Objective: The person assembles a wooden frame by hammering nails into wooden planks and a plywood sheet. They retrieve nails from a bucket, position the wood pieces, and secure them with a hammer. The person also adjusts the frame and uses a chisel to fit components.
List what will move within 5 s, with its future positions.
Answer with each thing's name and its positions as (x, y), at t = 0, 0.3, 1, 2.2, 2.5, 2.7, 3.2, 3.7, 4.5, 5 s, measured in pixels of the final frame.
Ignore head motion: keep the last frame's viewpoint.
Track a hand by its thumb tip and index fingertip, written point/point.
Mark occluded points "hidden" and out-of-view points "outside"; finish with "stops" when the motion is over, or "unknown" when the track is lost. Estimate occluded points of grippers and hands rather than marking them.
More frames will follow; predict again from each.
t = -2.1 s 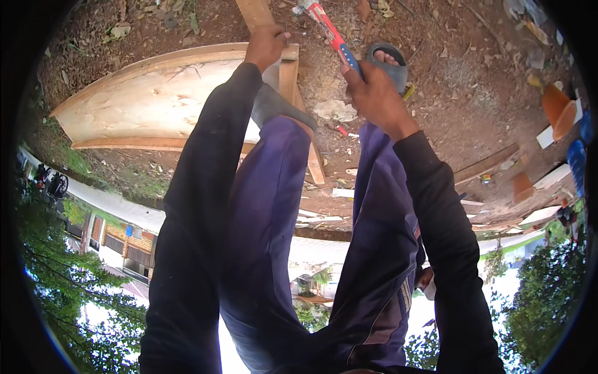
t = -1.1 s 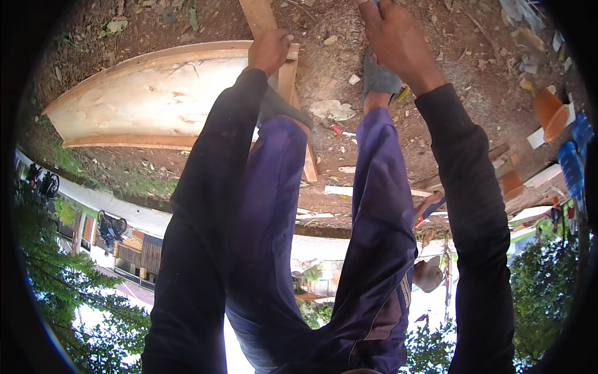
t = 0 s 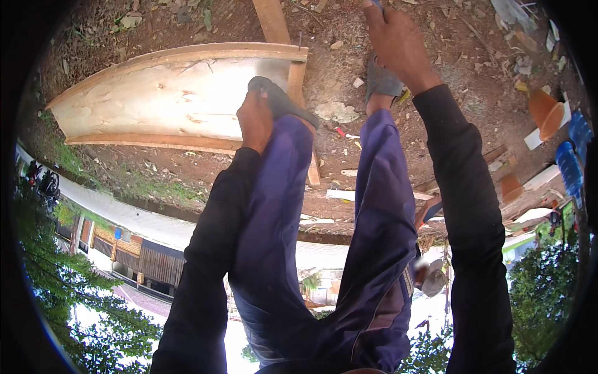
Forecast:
claw hammer with red and blue handle: (377, 4) (361, 23) hidden (304, 4) (295, 26) (287, 14) (338, 18) (347, 25) (343, 24) (340, 3)
left hand: (264, 93)/(260, 89) (298, 123)/(300, 116) (391, 229)/(392, 218) (417, 226)/(417, 221) (421, 226)/(419, 222) (424, 225)/(423, 222) (421, 230)/(421, 229) (414, 231)/(415, 229) (414, 226)/(415, 223) (412, 227)/(414, 227)
right hand: (366, 4)/(378, 28) (370, 42)/(378, 50) outside (323, 8)/outside (319, 30)/(326, 26) (307, 30)/(315, 19) (348, 31)/(363, 45) (363, 35)/(371, 37) (358, 26)/(369, 21) (350, 10)/(376, 23)

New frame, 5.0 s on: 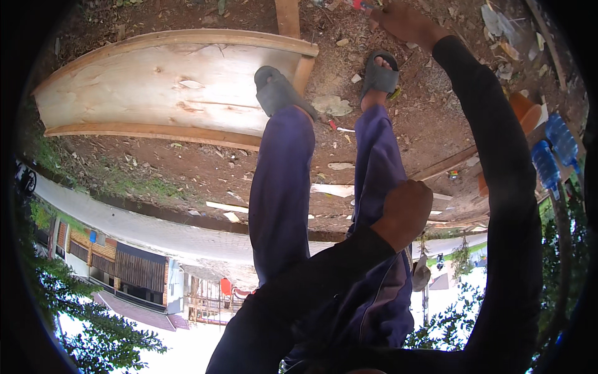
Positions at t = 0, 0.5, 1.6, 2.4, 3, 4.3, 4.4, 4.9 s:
claw hammer with red and blue handle: (361, 6) hidden (344, 47) (400, 14) (367, 33) (381, 45) (382, 54) (385, 103)
small bunch of nails: hidden hidden hidden (421, 191) (423, 189) hidden hidden (363, 130)
left hand: (416, 204)/(417, 204) (419, 206)/(421, 206) (420, 205)/(422, 204) (411, 211)/(411, 210) (409, 208)/(408, 208) (392, 198)/(392, 198) (394, 194)/(394, 194) (371, 134)/(368, 135)
right hand: (370, 13)/(388, 27) outside (357, 54)/(374, 63) (376, 26)/(385, 38) (374, 48)/(386, 64) (380, 51)/(373, 68) (411, 29)/(396, 48) (366, 125)/(362, 132)

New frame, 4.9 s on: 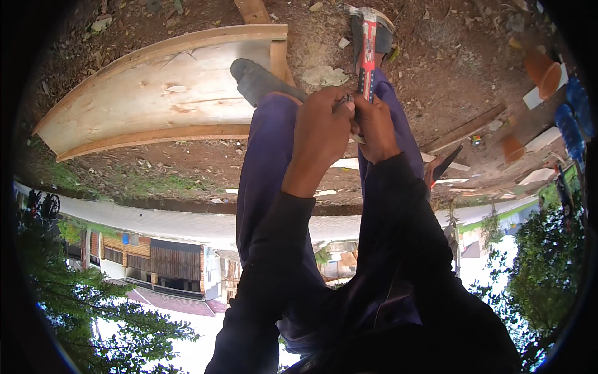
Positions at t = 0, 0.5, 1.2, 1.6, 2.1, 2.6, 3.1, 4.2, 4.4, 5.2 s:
claw hammer with red and blue handle: (368, 64) (346, 69) (326, 27) (320, 22) (321, 11) outside (317, 26) (311, 25) outside outside
small bunch of nails: (342, 101) (289, 64) (264, 17) hidden hidden hidden hidden (242, 39) (237, 79) (373, 167)
left hand: (352, 104)/(349, 105) (306, 59)/(303, 63) (274, 19)/(269, 18) (275, 19)/(269, 19) (274, 22)/(269, 19) (275, 20)/(271, 19) (276, 22)/(272, 21) (249, 38)/(249, 35) (240, 75)/(243, 71) (380, 171)/(380, 155)
right hand: (349, 93)/(346, 102) (334, 97)/(337, 105) (332, 50)/(343, 67) (324, 43)/(345, 57) (328, 28)/(346, 44) (341, 3)/(347, 25) (323, 41)/(344, 54) (322, 38)/(340, 50) outside/(340, 8) outside

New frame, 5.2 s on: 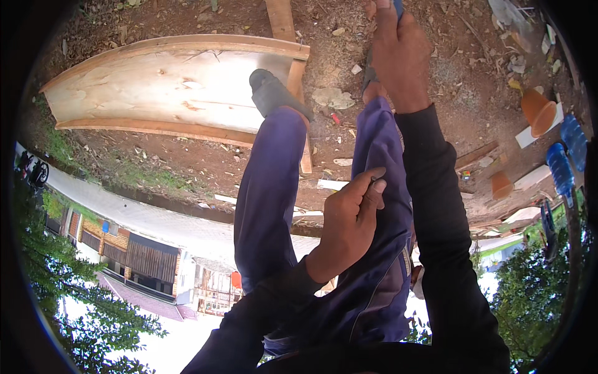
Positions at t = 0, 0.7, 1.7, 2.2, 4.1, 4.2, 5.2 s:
claw hammer with red and blue handle: (396, 5) (331, 65) (326, 62) (322, 67) (484, 104) (485, 103) (424, 195)
small bunch of nails: (376, 180) (340, 119) (314, 116) (317, 121) (411, 184) (406, 185) hidden
left hand: (382, 183)/(382, 170) (342, 129)/(347, 123) (321, 115)/(327, 106) (322, 122)/(326, 112) (416, 182)/(415, 181) (408, 185)/(408, 181) (417, 183)/(421, 191)
right hand: (378, 11)/(381, 31) (332, 89)/(344, 99) (335, 86)/(345, 94) (330, 85)/(342, 88) (478, 130)/(488, 134) (480, 129)/(491, 131) (284, 98)/(260, 97)

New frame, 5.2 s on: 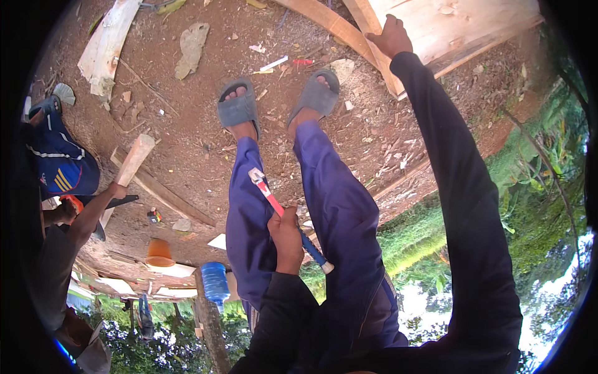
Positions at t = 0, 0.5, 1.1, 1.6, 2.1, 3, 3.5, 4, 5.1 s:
claw hammer with red and blue handle: (288, 221) (289, 209) (288, 208) (290, 206) (279, 201) (317, 228) (277, 246) (288, 244) (303, 159)
plywood panel with wooden frame: (458, 14) (450, 7) (450, 3) (424, 19) (427, 10) outside (404, 11) (349, 62) (356, 96)
long curved wooden plank: (336, 24) (336, 24) (336, 24) (336, 24) (336, 24) (336, 24) (336, 24) (336, 24) (398, 75)
left hand: (292, 203)/(293, 215) (296, 192)/(296, 204) (295, 190)/(294, 205) (297, 188)/(294, 201) (286, 185)/(287, 193) (318, 215)/(322, 223) (282, 237)/(283, 246) (291, 234)/(293, 239) (314, 152)/(303, 149)
right hand: (368, 35)/(387, 20) (369, 28)/(384, 19) (370, 35)/(386, 27) (317, 63)/(331, 57) (286, 142)/(298, 119) (326, 104)/(337, 82) (312, 84)/(327, 77) (253, 133)/(260, 128) (410, 103)/(426, 93)

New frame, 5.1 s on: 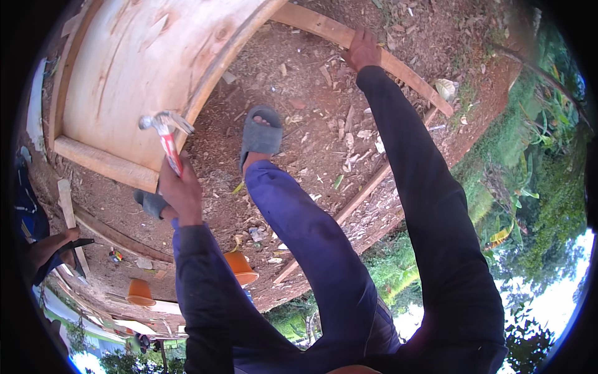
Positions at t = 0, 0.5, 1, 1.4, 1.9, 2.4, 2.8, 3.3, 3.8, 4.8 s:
claw hammer with red and blue handle: (178, 168) (174, 118) (194, 126) (194, 133) (206, 162) (248, 287) outside outside (303, 217) outside
plywood panel with wooden frame: (154, 51) (178, 24) (181, 15) (185, 22) outside stops
long curved wooden plank: (313, 22) (295, 37) (255, 77) (253, 89) (250, 98) stops
left hand: (188, 155)/(178, 156) (198, 123)/(171, 122) (205, 129)/(191, 128) (205, 131)/(194, 130) (214, 156)/(206, 170) (256, 291)/(254, 291) outside outside (292, 327)/(289, 321) (281, 354)/(284, 340)
right hand: (344, 51)/(360, 28) (333, 66)/(344, 49) (308, 117)/(319, 96) (301, 133)/(311, 113) (281, 161)/(294, 136) (324, 312)/(333, 275) outside outside (325, 249)/(359, 185) outside

